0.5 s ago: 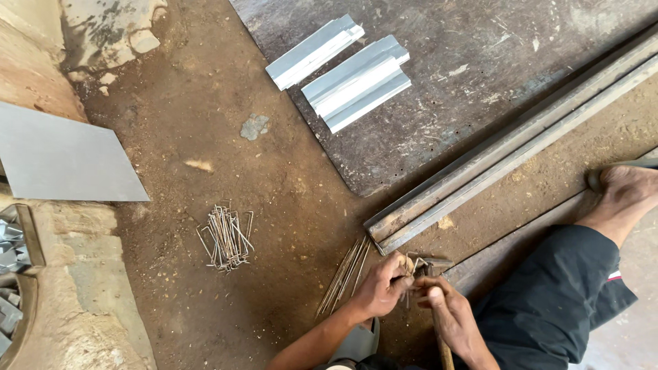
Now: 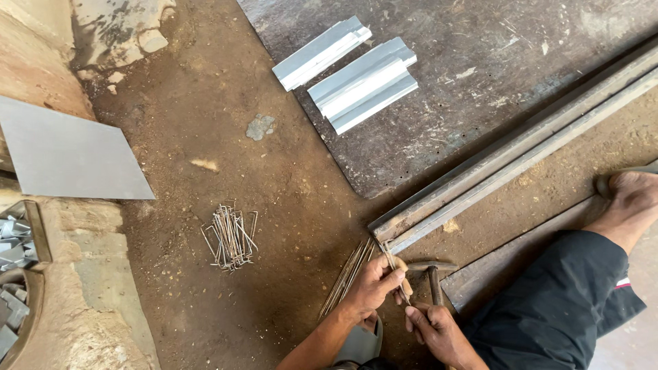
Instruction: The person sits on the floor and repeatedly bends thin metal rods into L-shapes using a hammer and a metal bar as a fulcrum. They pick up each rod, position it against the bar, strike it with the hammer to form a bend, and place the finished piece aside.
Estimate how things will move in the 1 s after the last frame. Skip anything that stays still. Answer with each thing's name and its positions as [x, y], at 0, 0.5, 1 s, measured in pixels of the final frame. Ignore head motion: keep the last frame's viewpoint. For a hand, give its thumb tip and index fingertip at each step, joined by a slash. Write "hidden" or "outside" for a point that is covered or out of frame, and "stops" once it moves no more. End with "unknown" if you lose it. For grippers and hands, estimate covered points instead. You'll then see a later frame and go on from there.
wooden-handled hammer: [437, 298] [441, 311] [447, 314]
thin metal rods: [397, 274] [396, 279] [384, 214]
left hand: [403, 272]/[406, 272] [393, 266]/[396, 267] [388, 201]/[386, 200]
right hand: [409, 308]/[408, 323] [418, 314]/[417, 324] [437, 308]/[443, 330]

